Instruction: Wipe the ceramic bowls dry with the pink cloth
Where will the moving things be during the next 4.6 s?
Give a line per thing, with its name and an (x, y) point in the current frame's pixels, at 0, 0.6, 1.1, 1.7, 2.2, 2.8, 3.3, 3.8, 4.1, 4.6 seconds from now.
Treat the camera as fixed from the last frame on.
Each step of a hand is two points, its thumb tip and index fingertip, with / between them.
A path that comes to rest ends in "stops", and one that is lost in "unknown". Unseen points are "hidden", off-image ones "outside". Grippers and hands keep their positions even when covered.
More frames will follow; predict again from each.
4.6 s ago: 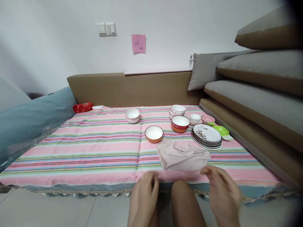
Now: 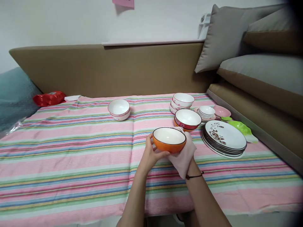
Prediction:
pink cloth: hidden (183, 140) (167, 138) (171, 143) (164, 144) (173, 139) (170, 139) (165, 141) (163, 141) (164, 155)
orange bowl with white interior: (169, 140) (165, 140) (154, 138) (156, 139) (154, 139) (158, 142) (158, 141) (154, 143) (151, 141) (156, 144)
left hand: (171, 152)/(157, 134) (161, 140)/(153, 136) (151, 138)/(149, 135) (149, 136)/(146, 136) (152, 137)/(146, 137) (160, 143)/(146, 135) (165, 146)/(149, 134) (157, 140)/(146, 135) (153, 138)/(145, 137) (162, 145)/(149, 137)

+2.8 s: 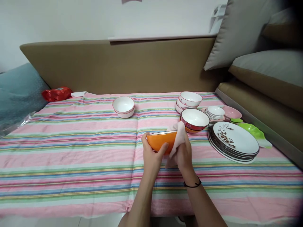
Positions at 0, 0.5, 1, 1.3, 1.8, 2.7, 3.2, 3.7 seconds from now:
pink cloth: (178, 139) (176, 139) (171, 141) (169, 141) (169, 155) (167, 139) (168, 137) (169, 139)
orange bowl with white interior: (162, 141) (163, 140) (159, 142) (156, 140) (161, 143) (156, 142) (156, 141) (157, 143)
left hand: (165, 143)/(150, 133) (171, 146)/(154, 133) (162, 140)/(150, 134) (158, 137)/(149, 135) (168, 144)/(154, 135) (157, 138)/(150, 136) (152, 134)/(149, 136) (154, 136)/(148, 136)
right hand: (179, 136)/(174, 127) (170, 137)/(176, 128) (177, 136)/(179, 130) (176, 138)/(178, 136) (173, 137)/(171, 140) (163, 141)/(171, 123) (162, 140)/(177, 127) (162, 141)/(173, 125)

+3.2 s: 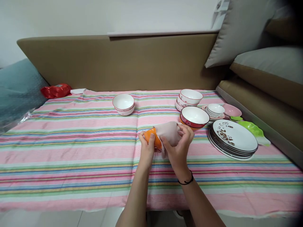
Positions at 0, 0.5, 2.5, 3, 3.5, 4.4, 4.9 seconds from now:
pink cloth: (168, 134) (169, 136) (175, 137) (176, 137) (177, 137) (179, 142) (173, 133)
orange bowl with white interior: (156, 137) (156, 140) (162, 140) (165, 140) (163, 139) (162, 136) (161, 137)
left hand: (152, 131)/(148, 133) (154, 133)/(148, 133) (160, 137)/(152, 132) (160, 135)/(156, 134) (157, 134)/(154, 131) (142, 134)/(160, 131) unknown
right hand: (162, 137)/(177, 124) (162, 137)/(172, 122) (180, 131)/(177, 122) unknown

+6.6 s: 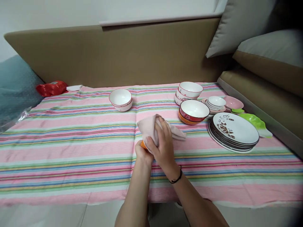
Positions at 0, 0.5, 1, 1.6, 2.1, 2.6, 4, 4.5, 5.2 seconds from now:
pink cloth: (151, 129) (171, 131) (166, 129) (165, 131) (165, 131) (165, 132) (175, 140) (172, 128) (183, 146)
orange bowl with white interior: (149, 141) (156, 140) (155, 141) (154, 141) (154, 142) (154, 141) (162, 133) (162, 136) (168, 142)
left hand: (147, 137)/(149, 128) (147, 139)/(151, 131) (147, 142)/(149, 134) (147, 141)/(149, 134) (146, 141)/(148, 133) (145, 140)/(146, 133) (156, 132)/(151, 128) (158, 131)/(154, 135) (155, 130)/(157, 135)
right hand: (149, 136)/(155, 120) (171, 127)/(164, 120) (165, 130)/(165, 120) (163, 129)/(163, 120) (164, 129)/(163, 120) (166, 128)/(163, 123) (181, 124)/(174, 115) (175, 124)/(170, 120) (179, 121)/(178, 128)

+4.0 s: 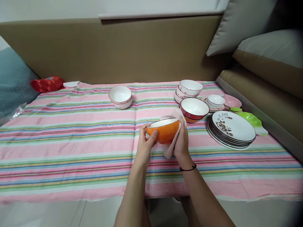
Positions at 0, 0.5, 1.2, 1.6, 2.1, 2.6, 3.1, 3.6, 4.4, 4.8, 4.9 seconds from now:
pink cloth: (175, 137) (173, 125) (183, 143) (178, 137) (152, 140) (161, 135) (154, 133) (162, 134) (170, 140) (163, 129) (159, 128)
orange bowl with white interior: (163, 131) (162, 134) (168, 139) (161, 139) (148, 134) (150, 137) (151, 141) (152, 139) (155, 137) (151, 136) (151, 137)
left hand: (157, 129)/(152, 126) (159, 128)/(154, 132) (156, 127)/(157, 132) (146, 126)/(146, 137) (137, 128)/(134, 141) (135, 127)/(134, 142) (140, 128)/(138, 143) (139, 128)/(136, 144) (138, 128)/(139, 136) (137, 130)/(140, 132) (137, 129)/(139, 133)
right hand: (182, 121)/(175, 112) (175, 121)/(171, 117) (180, 118)/(178, 126) (181, 119)/(170, 123) (164, 144)/(151, 128) (168, 131)/(164, 123) (158, 138)/(154, 126) (166, 131)/(163, 122) (172, 124)/(163, 122) (167, 132)/(159, 121) (162, 136)/(153, 125)

